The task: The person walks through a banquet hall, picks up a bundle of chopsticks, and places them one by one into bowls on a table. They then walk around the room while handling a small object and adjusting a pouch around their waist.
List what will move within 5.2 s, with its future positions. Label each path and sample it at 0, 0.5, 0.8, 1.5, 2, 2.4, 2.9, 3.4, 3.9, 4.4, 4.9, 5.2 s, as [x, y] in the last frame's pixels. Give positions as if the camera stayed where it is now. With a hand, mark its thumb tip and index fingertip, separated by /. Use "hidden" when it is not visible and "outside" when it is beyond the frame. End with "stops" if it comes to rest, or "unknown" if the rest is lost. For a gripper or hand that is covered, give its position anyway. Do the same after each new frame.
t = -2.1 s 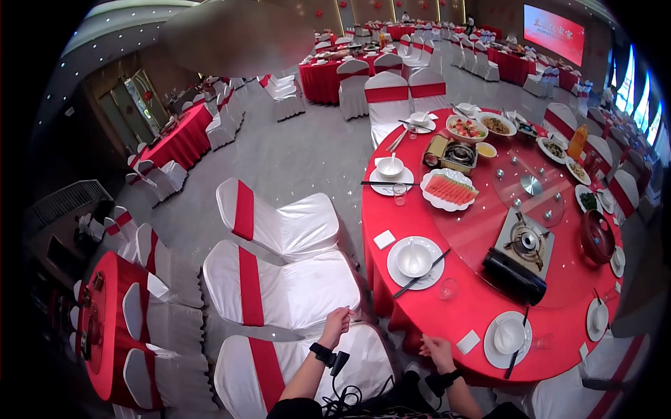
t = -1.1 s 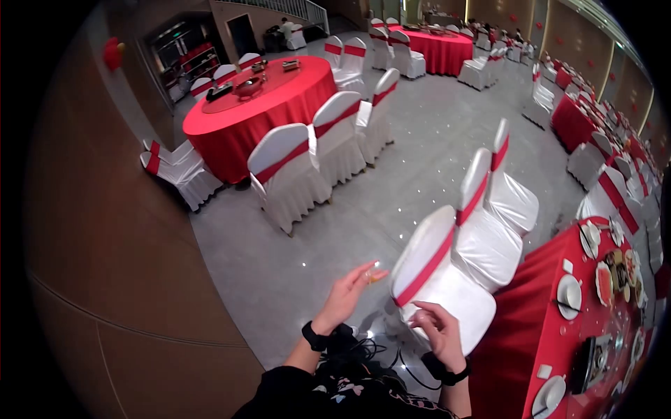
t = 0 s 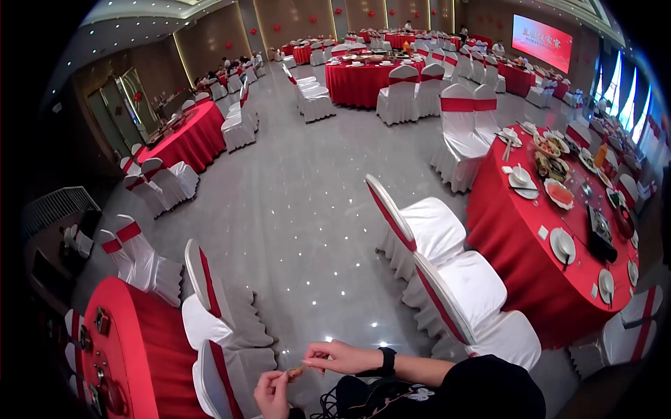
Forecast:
small yellow rubber band: [295, 371] [274, 159] [302, 115] [342, 69] hidden hidden hidden hidden hidden hidden [502, 54] hidden
left hand: [285, 378]/[286, 372] [265, 156]/[266, 156] [297, 113]/[298, 114] [341, 69]/[342, 68] [384, 57]/[384, 58] [415, 52]/[414, 52] [455, 53]/[456, 54] [474, 55]/[475, 54] [494, 56]/[495, 56] [502, 56]/[503, 55] [502, 55]/[502, 54] [495, 55]/[495, 54]
right hand: [308, 362]/[312, 364] [282, 160]/[282, 164] [309, 114]/[308, 117] [343, 69]/[343, 71] [386, 60]/[386, 61] [425, 57]/[425, 58] [478, 69]/[477, 70] [497, 62]/[496, 63] [516, 68]/[515, 69] [522, 66]/[521, 67] [522, 64]/[521, 64] [517, 62]/[516, 63]

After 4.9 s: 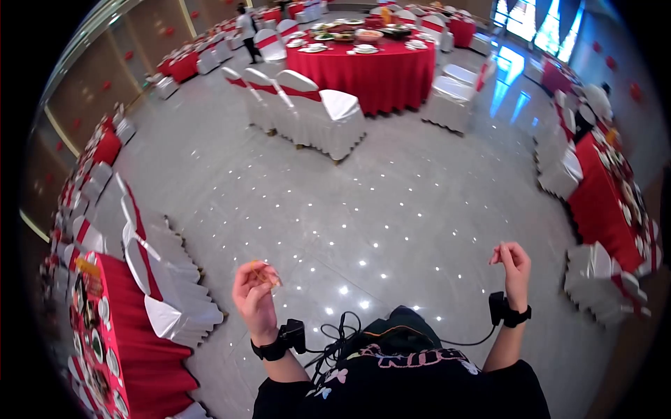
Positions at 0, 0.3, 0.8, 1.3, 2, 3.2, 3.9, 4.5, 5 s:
small yellow rubber band: [258, 266] hidden hidden hidden hidden [122, 116] [122, 108] [122, 104] [122, 100]
left hand: [265, 285]/[260, 264] [223, 243]/[223, 240] [173, 221]/[181, 220] [144, 142]/[146, 146] [129, 134]/[129, 134] [122, 117]/[122, 116] [122, 109]/[122, 109] [122, 104]/[122, 104] [121, 99]/[122, 100]
right hand: [504, 246]/[496, 252] [436, 148]/[433, 156] [252, 116]/[254, 121] [212, 96]/[213, 99] [146, 109]/[146, 111] [122, 116]/[122, 117] [122, 107]/[123, 107] [123, 103]/[123, 104] [123, 100]/[123, 100]

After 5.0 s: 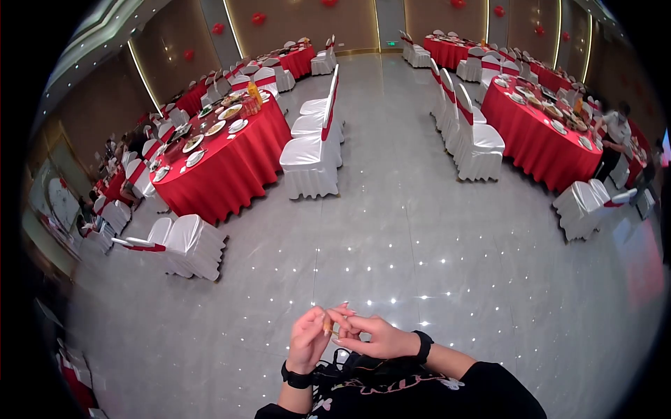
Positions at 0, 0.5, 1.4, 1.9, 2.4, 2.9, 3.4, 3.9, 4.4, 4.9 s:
small yellow rubber band: [332, 331] [364, 116] [366, 62] hidden hidden hidden hidden hidden hidden hidden
left hand: [323, 316]/[327, 328] [360, 117]/[358, 117] [364, 60]/[364, 62] [366, 57]/[366, 57] [362, 43]/[362, 43] [377, 41]/[376, 41] [394, 52]/[395, 52] [403, 51]/[403, 51] [407, 47]/[407, 46] [410, 46]/[411, 47]
right hand: [343, 343]/[345, 338] [370, 117]/[369, 116] [368, 62]/[368, 64] [386, 61]/[386, 62] [392, 47]/[392, 48] [391, 60]/[393, 61] [396, 54]/[397, 55] [405, 52]/[407, 53] [408, 47]/[409, 48] [411, 47]/[412, 48]

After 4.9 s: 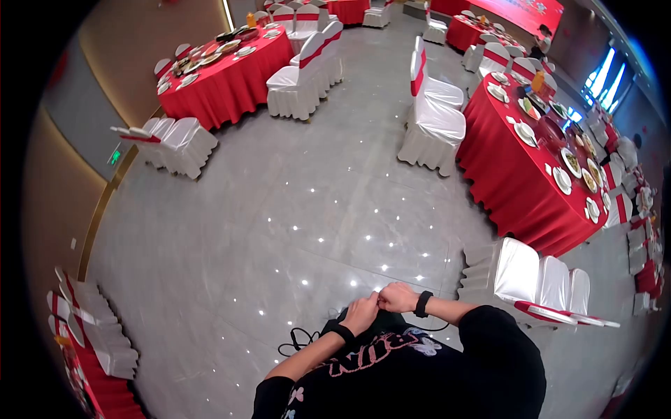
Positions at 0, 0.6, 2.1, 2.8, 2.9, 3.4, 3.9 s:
left hand: [376, 303]/[374, 301] [378, 296]/[372, 291] [370, 305]/[365, 302] [392, 306]/[391, 299] [395, 307]/[394, 302] [372, 324]/[376, 317] [364, 326]/[365, 320]
right hand: [383, 304]/[387, 303] [386, 297]/[390, 296] [377, 311]/[381, 310] [399, 308]/[403, 309] [403, 309]/[406, 311] [383, 327]/[384, 329] [374, 335]/[379, 336]

